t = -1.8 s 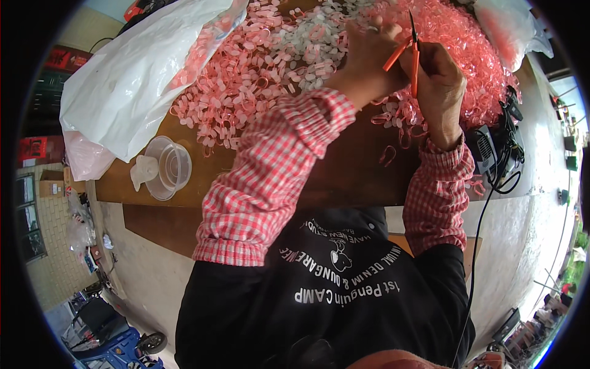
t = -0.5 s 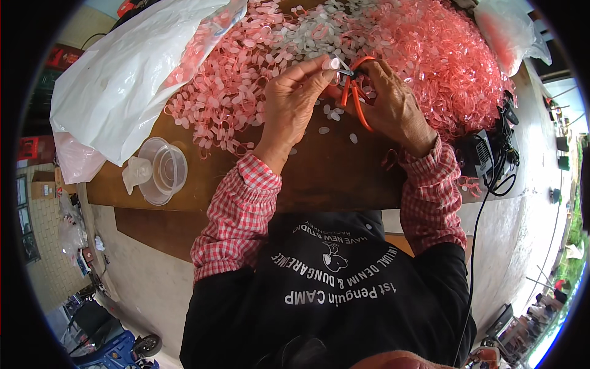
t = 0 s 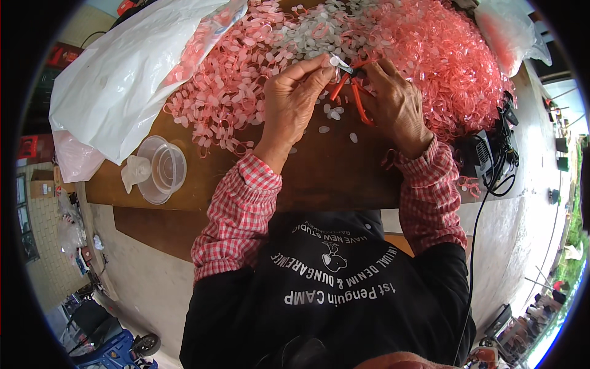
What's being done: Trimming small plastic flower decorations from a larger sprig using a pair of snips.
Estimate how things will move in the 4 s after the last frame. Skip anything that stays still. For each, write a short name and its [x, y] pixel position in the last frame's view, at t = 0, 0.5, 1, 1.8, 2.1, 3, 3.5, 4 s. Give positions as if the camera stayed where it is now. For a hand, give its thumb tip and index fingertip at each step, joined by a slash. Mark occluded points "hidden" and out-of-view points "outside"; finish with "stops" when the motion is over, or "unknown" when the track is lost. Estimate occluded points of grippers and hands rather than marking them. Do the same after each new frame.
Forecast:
orange-handled snips: [352, 77] [357, 79] [360, 69] [358, 77] [348, 82] [363, 71] [370, 64] [394, 56]
small pink plastic clip: [332, 61] [327, 60] [343, 76] [329, 63] [329, 62] [332, 65] [345, 74] [342, 76]
left hand: [329, 73]/[328, 58] [325, 72]/[321, 55] [341, 90]/[341, 75] [333, 78]/[329, 76] [335, 77]/[328, 75] [333, 77]/[328, 78] [340, 81]/[339, 84] [345, 84]/[337, 84]
right hand: [353, 90]/[363, 69] [353, 87]/[371, 82] [349, 90]/[351, 72] [357, 89]/[372, 71] [349, 97]/[363, 75] [358, 85]/[367, 83] [349, 81]/[353, 76] [380, 68]/[387, 69]

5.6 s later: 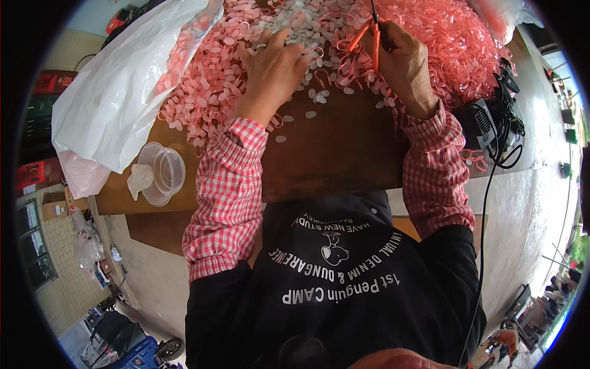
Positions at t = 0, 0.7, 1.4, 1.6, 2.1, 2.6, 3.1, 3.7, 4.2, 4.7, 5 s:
orange-handled snips: [373, 27] [334, 60] [336, 67] [334, 67] [332, 69] [332, 69] [330, 69] [331, 67] [340, 66] [348, 49] [346, 50]
small pink plastic clip: hidden [304, 47] [313, 52] [311, 52] [309, 54] [308, 54] [307, 53] [305, 50] [315, 60] [325, 57] [327, 54]
left hand: [305, 60]/[298, 49] [291, 51]/[301, 38] [309, 62]/[312, 36] [307, 62]/[309, 35] [304, 59]/[308, 40] [303, 58]/[308, 40] [300, 57]/[309, 42] [298, 54]/[299, 44] [309, 61]/[309, 53] [321, 66]/[323, 53] [326, 68]/[328, 65]
right hand: [363, 36]/[369, 32] [332, 76]/[336, 57] [329, 92]/[345, 61] [330, 83]/[344, 55] [329, 89]/[344, 59] [328, 86]/[346, 62] [323, 83]/[351, 72] [322, 81]/[348, 71] [326, 73]/[341, 75] [332, 68]/[332, 54] [335, 62]/[336, 54]

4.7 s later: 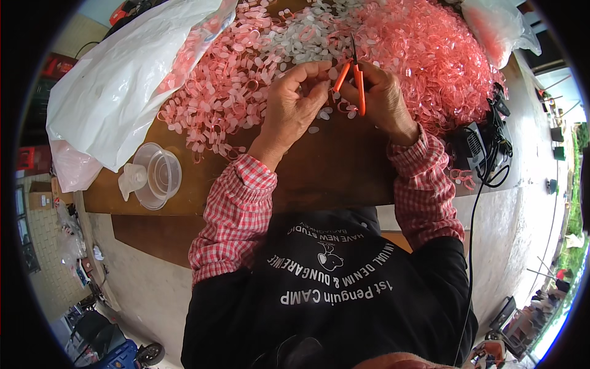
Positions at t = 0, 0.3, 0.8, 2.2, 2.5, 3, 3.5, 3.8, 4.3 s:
orange-handled snips: [355, 68] [354, 69] [355, 70] [363, 63] [350, 71] [388, 51] [387, 54] [395, 53] [387, 54]
small pink plastic clip: [333, 74] [335, 71] [316, 57] [333, 75] hidden hidden hidden hidden hidden
left hand: [329, 83]/[332, 70] [333, 85]/[335, 82] [320, 74]/[317, 70] [327, 80]/[325, 80] [332, 89]/[331, 86] [348, 104]/[337, 93] [361, 64]/[338, 28] [321, 43]/[320, 39] [312, 25]/[312, 14]
right hand: [338, 85]/[339, 72] [342, 80]/[343, 71] [349, 83]/[363, 67] [341, 79]/[339, 64] [340, 90]/[344, 79] [373, 60]/[377, 58] [373, 62]/[377, 60] [379, 61]/[382, 58] [380, 60]/[389, 58]

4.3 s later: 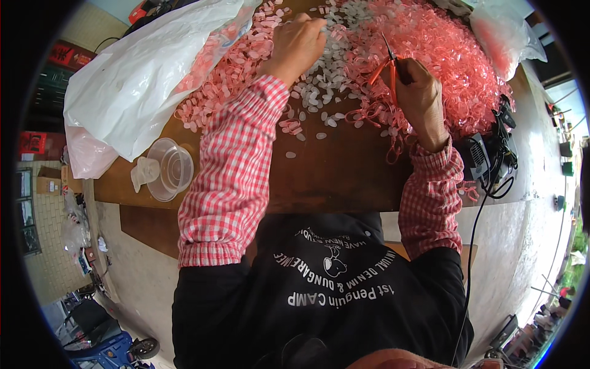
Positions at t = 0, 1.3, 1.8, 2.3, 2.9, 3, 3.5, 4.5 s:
orange-handled snips: [391, 65] [367, 79] [349, 91] [349, 91] [347, 90] [348, 91] [359, 80] [347, 93]
small pink plastic clip: hidden [341, 84] [322, 73] [329, 74] [325, 73] [325, 72] [324, 72] [326, 77]
left hand: [321, 37]/[322, 26] [341, 94]/[342, 82] [331, 86]/[320, 73] [327, 83]/[329, 75] [326, 80]/[327, 75] [325, 80]/[326, 74] [325, 82]/[319, 75] [334, 92]/[324, 90]
right hand: [384, 72]/[394, 69] [356, 90]/[358, 79] [349, 106]/[359, 82] [345, 109]/[358, 84] [347, 99]/[360, 90] [347, 98]/[361, 94] [347, 97]/[367, 82] [346, 103]/[357, 88]

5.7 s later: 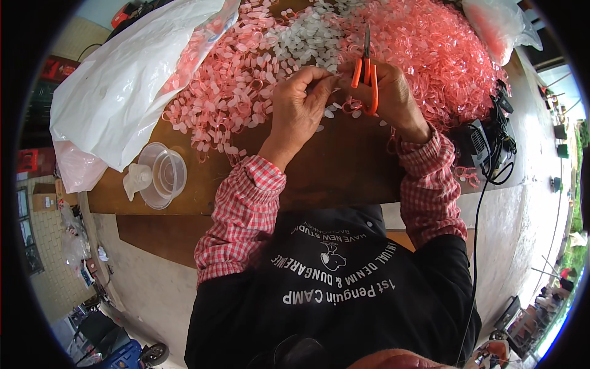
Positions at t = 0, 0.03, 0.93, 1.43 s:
orange-handled snips: [366, 63] [366, 62] [380, 49] [365, 60]
small pink plastic clip: [336, 77] [337, 78] [343, 64] hidden
left hand: [334, 80]/[334, 80] [334, 80]/[334, 81] [340, 74]/[337, 68] [343, 74]/[341, 68]
right hand: [343, 84]/[340, 71] [344, 86]/[340, 73] [351, 59]/[351, 58] [354, 70]/[363, 67]

